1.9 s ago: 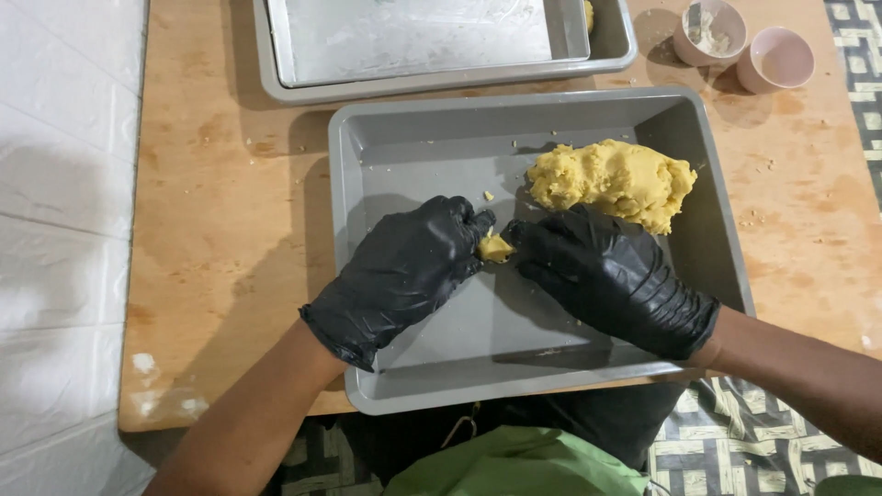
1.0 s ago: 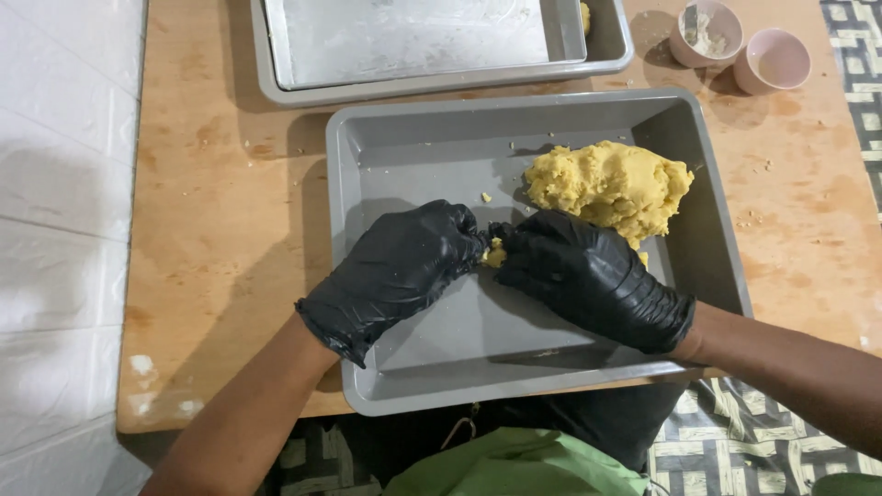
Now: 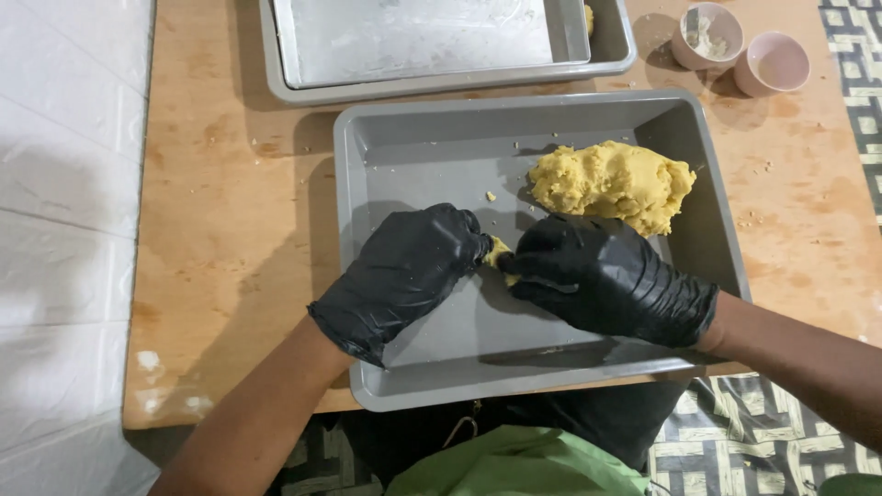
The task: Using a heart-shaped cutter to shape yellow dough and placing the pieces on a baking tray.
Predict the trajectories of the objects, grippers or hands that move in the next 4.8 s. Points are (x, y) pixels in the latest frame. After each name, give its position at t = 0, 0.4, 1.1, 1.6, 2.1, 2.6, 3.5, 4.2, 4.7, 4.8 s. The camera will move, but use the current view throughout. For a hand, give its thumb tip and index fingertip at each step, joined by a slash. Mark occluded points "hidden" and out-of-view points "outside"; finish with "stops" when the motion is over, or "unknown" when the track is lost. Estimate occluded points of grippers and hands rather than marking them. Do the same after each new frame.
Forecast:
small yellow dough piece: (498, 255) (492, 252) (496, 253) (493, 251) (490, 250) (489, 250) (486, 253) (480, 255) (483, 245) (482, 246)
left hand: (482, 249)/(471, 247) (486, 251)/(480, 207) (481, 247)/(485, 232) (470, 251)/(481, 223) (478, 250)/(458, 244) (478, 247)/(458, 238) (478, 245)/(463, 238) (472, 246)/(468, 232) (472, 247)/(453, 230) (474, 252)/(459, 236)
right hand: (509, 280)/(511, 268) (527, 261)/(533, 250) (522, 251)/(527, 221) (515, 231)/(515, 208) (497, 265)/(498, 247) (510, 326)/(503, 245) (504, 334)/(488, 231) (498, 324)/(485, 237) (498, 254)/(487, 212) (476, 249)/(467, 221)

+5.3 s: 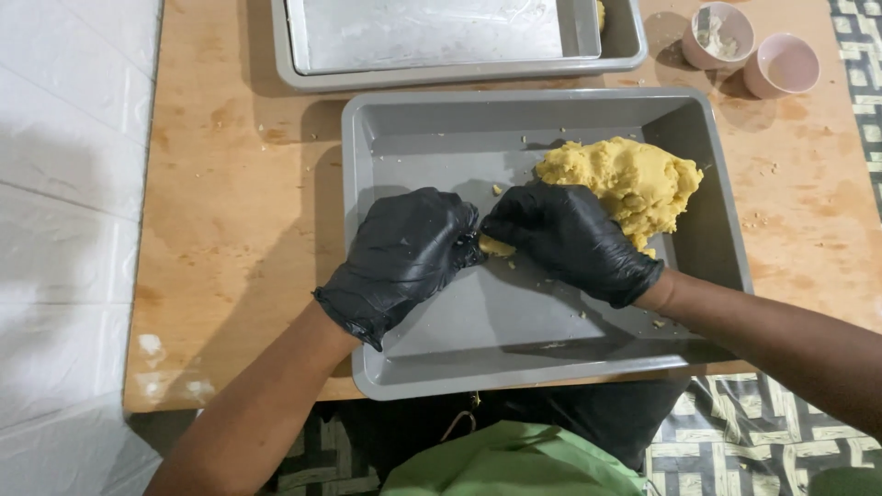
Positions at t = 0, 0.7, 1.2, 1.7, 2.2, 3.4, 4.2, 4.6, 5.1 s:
left hand: (489, 234)/(461, 213) (470, 248)/(456, 227) (472, 245)/(452, 224) (468, 260)/(454, 233) (472, 260)/(463, 234) (470, 252)/(459, 213) (488, 242)/(520, 191) (489, 244)/(500, 233) (494, 244)/(494, 243)
right hand: (485, 229)/(490, 224) (485, 233)/(495, 225) (474, 251)/(498, 231) (486, 226)/(499, 227) (483, 237)/(489, 230) (511, 323)/(492, 228) (544, 262)/(525, 217) (559, 263)/(509, 254) (540, 265)/(529, 228)

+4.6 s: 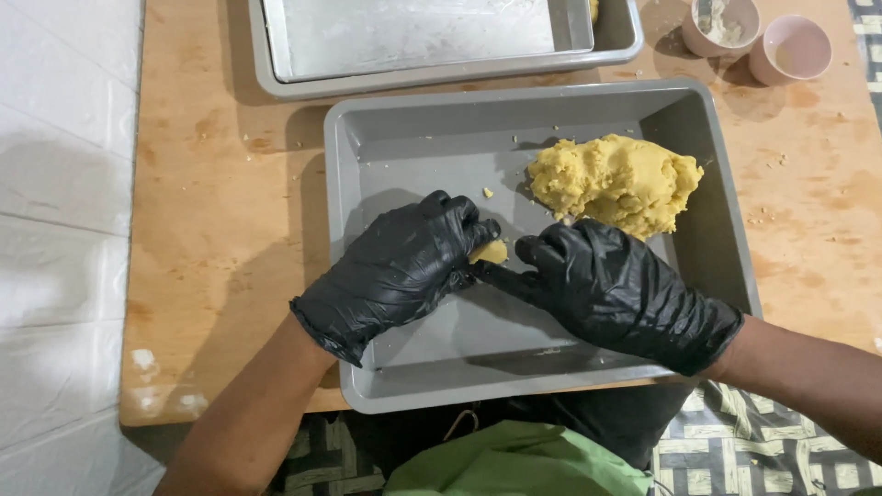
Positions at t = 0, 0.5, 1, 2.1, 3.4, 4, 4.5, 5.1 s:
left hand: (477, 253)/(489, 241) (483, 253)/(484, 251) (477, 259)/(480, 209) (497, 277)/(490, 210) (483, 277)/(483, 228) (486, 269)/(478, 241) (490, 265)/(476, 248) (508, 266)/(481, 230)
right hand: (551, 271)/(498, 264) (530, 274)/(516, 238) (510, 249)/(490, 209) (511, 230)/(492, 201) (553, 253)/(567, 242) (553, 238)/(552, 243) (544, 260)/(478, 247) (515, 279)/(495, 253)

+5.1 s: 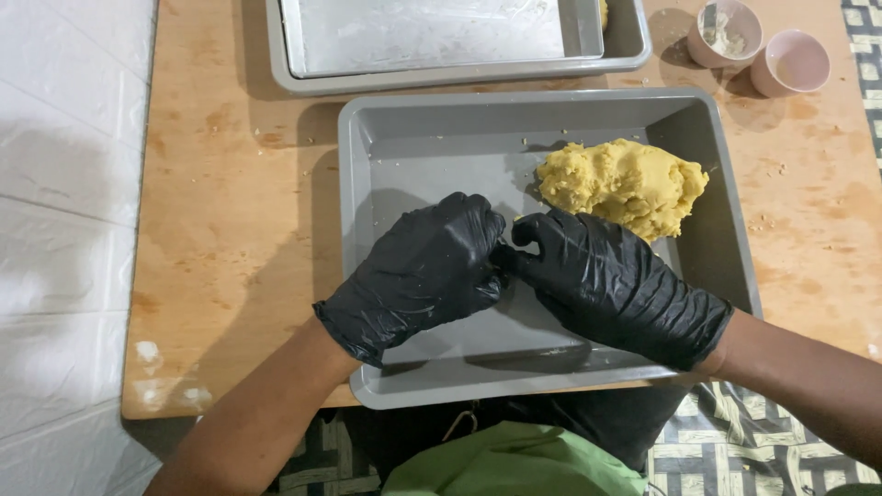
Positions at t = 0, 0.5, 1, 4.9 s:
small metal heart-shaped cutter: hidden (470, 211) (466, 205) (483, 233)
left hand: (518, 267)/(492, 231) (482, 230)/(467, 186) (470, 220)/(461, 174) (480, 247)/(473, 214)
right hand: (526, 280)/(507, 253) (527, 229)/(519, 203) (487, 248)/(483, 240) unknown

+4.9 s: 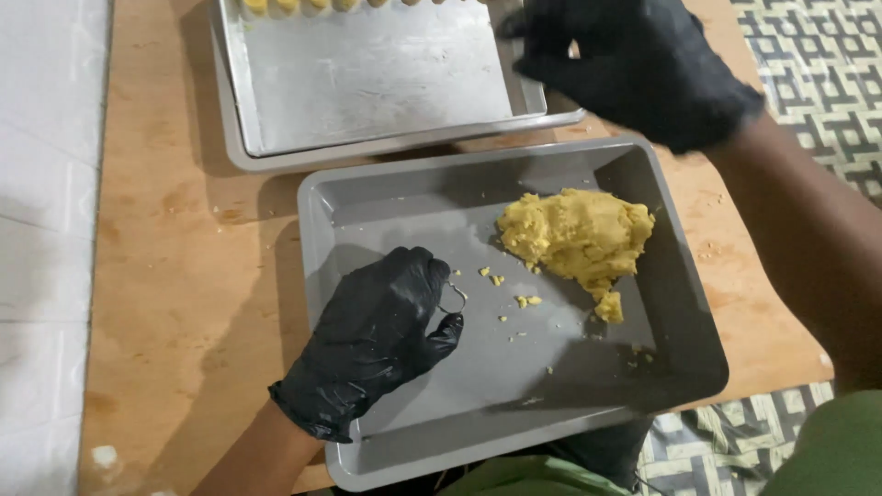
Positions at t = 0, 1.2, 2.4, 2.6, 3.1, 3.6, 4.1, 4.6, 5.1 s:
small metal heart-shaped cutter: (451, 299) (433, 257) (418, 231) (413, 225) (459, 290) (471, 307) (479, 316) (493, 325) (497, 317)
small yellow dough lump: (609, 307) hidden hidden hidden hidden hidden (583, 304) (577, 331) (564, 324)
left hand: (449, 313)/(439, 281) (431, 269)/(415, 260) (432, 251)/(403, 213) (424, 246)/(396, 213) (455, 301)/(449, 265) (467, 307)/(452, 306) (472, 327)/(464, 310) (479, 328)/(502, 300) (478, 321)/(494, 296)

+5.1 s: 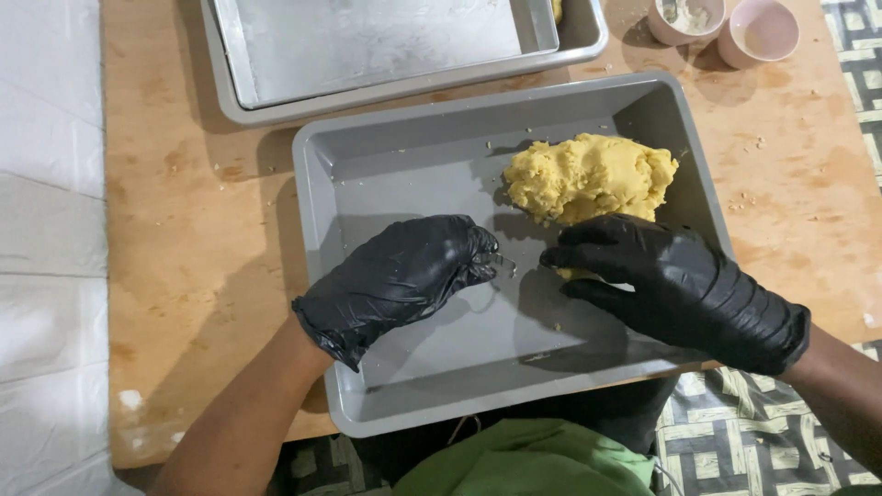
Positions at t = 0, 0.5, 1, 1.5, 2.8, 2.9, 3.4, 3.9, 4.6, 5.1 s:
small metal heart-shaped cutter: (498, 267) (514, 272) (515, 264) (528, 267) (491, 266) (490, 257) hidden hidden (490, 263) (491, 266)
small yellow dough lump: (566, 273) hidden hidden hidden (529, 272) (517, 266) (492, 268) stops
left hand: (478, 272)/(494, 245) (506, 268)/(520, 260) (470, 257)/(490, 223) (531, 263)/(528, 268) (481, 265)/(496, 246) (488, 269)/(496, 243) (491, 265)/(484, 224) (485, 274)/(483, 233) stops
right hand: (568, 283)/(550, 259) (523, 296)/(528, 289) (532, 275)/(521, 271) (543, 284)/(539, 276) (541, 276)/(518, 247) (525, 267)/(505, 250) (486, 278)/(482, 248) (504, 261)/(495, 239) (517, 290)/(513, 259) (516, 291)/(517, 276)

